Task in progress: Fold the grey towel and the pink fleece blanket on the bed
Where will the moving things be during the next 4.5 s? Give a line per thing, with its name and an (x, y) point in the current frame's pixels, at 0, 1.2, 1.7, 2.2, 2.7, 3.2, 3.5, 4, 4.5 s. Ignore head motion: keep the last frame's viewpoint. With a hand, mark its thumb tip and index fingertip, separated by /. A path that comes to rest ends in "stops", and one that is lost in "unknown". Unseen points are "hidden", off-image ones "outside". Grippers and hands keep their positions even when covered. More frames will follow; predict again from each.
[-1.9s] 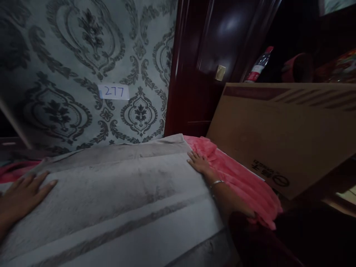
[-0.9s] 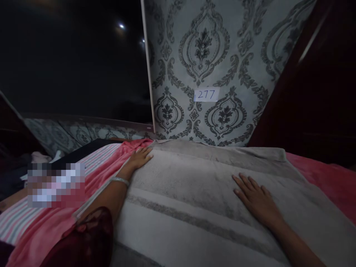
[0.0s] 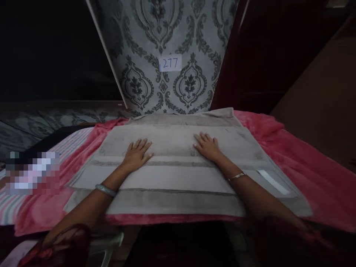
right hand: (194, 145)/(194, 137) (278, 187)/(279, 176) (282, 168)/(276, 165) (256, 169)/(257, 158) (243, 171)/(245, 158) (248, 181)/(246, 167) (249, 187)/(246, 170) (201, 176)/(198, 162) (180, 171)/(170, 162)

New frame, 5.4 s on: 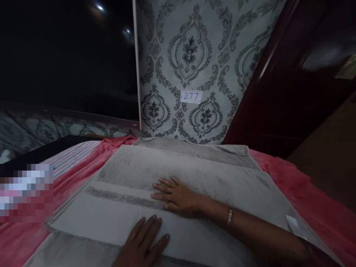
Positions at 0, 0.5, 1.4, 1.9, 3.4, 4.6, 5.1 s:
left hand: (159, 256)/(168, 237) (158, 248)/(167, 239) (132, 239)/(138, 220) (119, 229)/(124, 206) (192, 249)/(201, 238) (216, 171)/(218, 164) (250, 197)/(257, 194)
right hand: (163, 204)/(152, 191) (166, 163)/(164, 154) (142, 165)/(139, 156) (136, 155)/(134, 149) (182, 187)/(176, 175) (218, 236)/(203, 208) (244, 249)/(225, 212)

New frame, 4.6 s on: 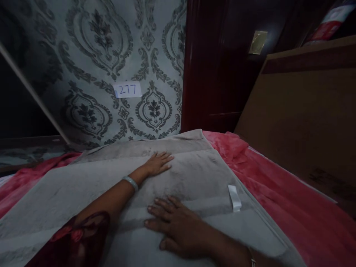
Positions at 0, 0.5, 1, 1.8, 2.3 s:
left hand: (171, 168)/(174, 159) (198, 187)/(206, 179) (202, 159)/(203, 153) (211, 153)/(209, 143) (172, 204)/(177, 185)
right hand: (157, 253)/(143, 224) (182, 256)/(167, 218) (198, 221)/(188, 198) (211, 207)/(205, 186) (225, 198)/(217, 186)

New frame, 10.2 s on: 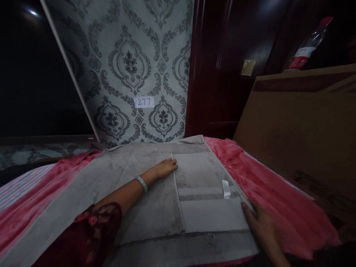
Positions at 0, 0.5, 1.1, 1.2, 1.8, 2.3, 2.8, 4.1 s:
grey striped towel: (177, 194) (178, 193) (175, 191) (173, 192) (155, 193) (154, 189) (153, 193) (155, 189)
left hand: (173, 169)/(175, 172) (177, 171)/(173, 161) (179, 185)/(177, 171) (177, 179)/(177, 170) (145, 161)/(148, 164) (149, 159)/(149, 157) (141, 166)/(144, 158) (139, 182)/(140, 166)
right hand: (243, 203)/(244, 202) (244, 204)/(246, 202) (247, 202)/(245, 204) (241, 191)/(241, 194) (139, 210)/(137, 203) (142, 220)/(132, 210) (128, 225)/(122, 220) (191, 231)/(182, 211)

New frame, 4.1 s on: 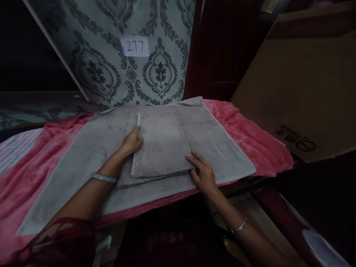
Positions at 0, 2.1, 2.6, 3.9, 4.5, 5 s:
left hand: (141, 140)/(139, 126) (160, 123)/(159, 114) (176, 132)/(177, 125) (154, 144)/(154, 132) (130, 160)/(140, 152) (122, 177)/(141, 169)
right hand: (193, 169)/(186, 158) (151, 170)/(145, 155) (163, 171)/(158, 153) (165, 172)/(157, 156) (170, 165)/(164, 155) (196, 160)/(181, 153)

